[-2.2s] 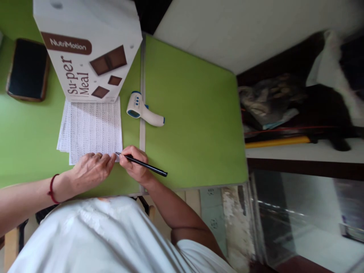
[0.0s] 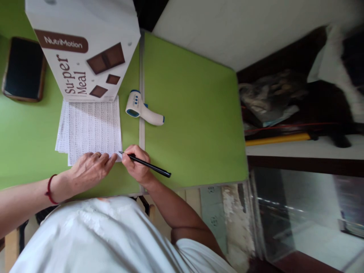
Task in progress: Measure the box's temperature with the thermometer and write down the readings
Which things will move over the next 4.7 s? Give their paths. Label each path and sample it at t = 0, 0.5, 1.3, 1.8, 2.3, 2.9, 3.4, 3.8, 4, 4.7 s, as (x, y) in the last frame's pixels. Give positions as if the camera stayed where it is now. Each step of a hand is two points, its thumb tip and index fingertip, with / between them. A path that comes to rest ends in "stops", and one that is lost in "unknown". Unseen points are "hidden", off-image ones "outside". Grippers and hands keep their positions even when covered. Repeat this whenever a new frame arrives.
black pen: (146, 164) (147, 163) (157, 161) (106, 139) (99, 145) stops
white and blue infrared thermometer: (142, 110) (142, 110) (142, 110) (142, 110) (142, 110) (135, 110) (114, 137) (104, 137) stops
white NutriMotion Super Meal box: (88, 58) (88, 58) (88, 58) (88, 58) (86, 67) (88, 76) (89, 80) stops
left hand: (101, 161)/(112, 159) (102, 160)/(111, 159) (101, 160)/(112, 158) (98, 157)/(98, 160) (81, 106)/(59, 68) (68, 101)/(68, 88) (77, 112)/(61, 77) (80, 118)/(70, 87) stops
right hand: (123, 154)/(126, 158) (123, 154)/(126, 158) (130, 150)/(130, 151) (116, 138)/(112, 137) (101, 145)/(103, 141) (136, 119)/(137, 104) (113, 146)/(108, 143) (102, 146)/(103, 148) (102, 145)/(103, 148) (104, 145)/(106, 147)

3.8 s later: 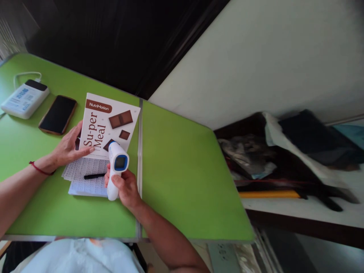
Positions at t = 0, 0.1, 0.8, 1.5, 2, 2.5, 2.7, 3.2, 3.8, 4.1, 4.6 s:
white and blue infrared thermometer: (115, 169) (116, 170) (116, 169) (116, 169) (116, 170) (116, 169) (117, 170) (142, 146) (133, 148) stops
white NutriMotion Super Meal box: (108, 127) (108, 127) (108, 126) (108, 126) (108, 125) (109, 125) (108, 124) (109, 117) stops
left hand: (95, 150)/(93, 127) (95, 150)/(93, 127) (94, 151)/(92, 126) (95, 149)/(91, 122) (95, 150)/(91, 122) (97, 148)/(89, 134) (96, 146)/(90, 134) (96, 137)/(88, 117) (88, 133)/(85, 123) (88, 138)/(81, 118) (90, 139)/(86, 116)
right hand: (109, 176)/(108, 179) (110, 176)/(108, 179) (111, 176)/(111, 178) (110, 176)/(111, 176) (110, 176)/(110, 176) (109, 176)/(109, 174) (111, 176)/(111, 175) (138, 152)/(144, 143) (131, 154)/(135, 147) (130, 153)/(134, 146) (130, 152)/(136, 142)

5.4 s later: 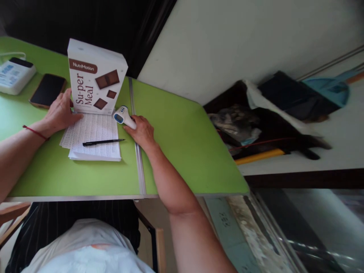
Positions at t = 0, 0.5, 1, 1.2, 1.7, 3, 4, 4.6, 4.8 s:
black pen: (104, 142) (104, 142) (104, 142) (104, 142) (104, 142) (104, 142) (115, 137) (143, 149) (141, 153)
left hand: (80, 116)/(75, 94) (80, 115)/(75, 92) (79, 117)/(74, 95) (78, 118)/(74, 102) (81, 119)/(71, 114) (84, 111)/(77, 87) (100, 146)/(97, 144) (98, 153)/(111, 154) (97, 152)/(112, 154)
right hand: (125, 127)/(129, 118) (125, 127)/(130, 117) (125, 128)/(129, 118) (125, 130)/(129, 120) (128, 131)/(132, 124) (119, 128)/(119, 118) (127, 136)/(125, 141) (122, 148)/(124, 148) (122, 149)/(124, 154)

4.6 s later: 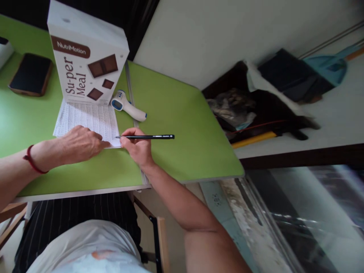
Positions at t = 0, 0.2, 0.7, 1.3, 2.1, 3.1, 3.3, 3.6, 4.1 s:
right hand: (120, 138)/(123, 138) (120, 139)/(123, 145) stops

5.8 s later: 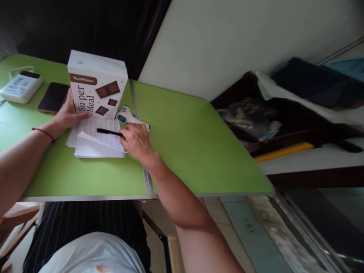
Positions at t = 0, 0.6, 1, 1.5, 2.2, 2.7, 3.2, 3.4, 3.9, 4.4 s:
black pen: (114, 133) (101, 136) stops
white and blue infrared thermometer: (131, 118) (132, 120) (134, 116) (119, 132) (116, 135) (115, 137) (115, 137) (114, 137) (114, 138) (131, 124)
white NutriMotion Super Meal box: (97, 90) (102, 92) (105, 94) (105, 93) (106, 94) stops
right hand: (121, 134)/(118, 136) (124, 129)/(125, 127) (133, 122)/(137, 115) (109, 133)/(109, 135) (103, 136)/(109, 146) (103, 137)/(108, 145) (105, 135)/(108, 142) (104, 135)/(107, 141) (104, 136)/(107, 142) (123, 125)/(121, 131)

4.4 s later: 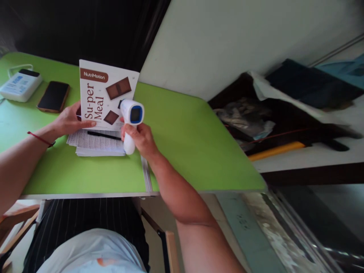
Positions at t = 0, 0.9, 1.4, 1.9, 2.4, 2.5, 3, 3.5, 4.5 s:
black pen: (107, 136) (107, 136) (106, 138) (107, 137) (143, 142) (147, 149) (142, 150) stops
white and blue infrared thermometer: (130, 123) (137, 124) (140, 126) stops
left hand: (98, 126)/(91, 111) (92, 118)/(88, 104) (87, 110)/(84, 92) (108, 152)/(105, 152) (101, 154)/(106, 157) (101, 155)/(105, 158) (100, 155)/(107, 157) (100, 155)/(107, 157) (100, 155)/(110, 155)
right hand: (122, 124)/(121, 129) (133, 130)/(132, 123) (116, 141)/(113, 141) (117, 141)/(116, 141) (125, 138)/(124, 137) (125, 145)/(126, 144) (121, 148)/(124, 152) stops

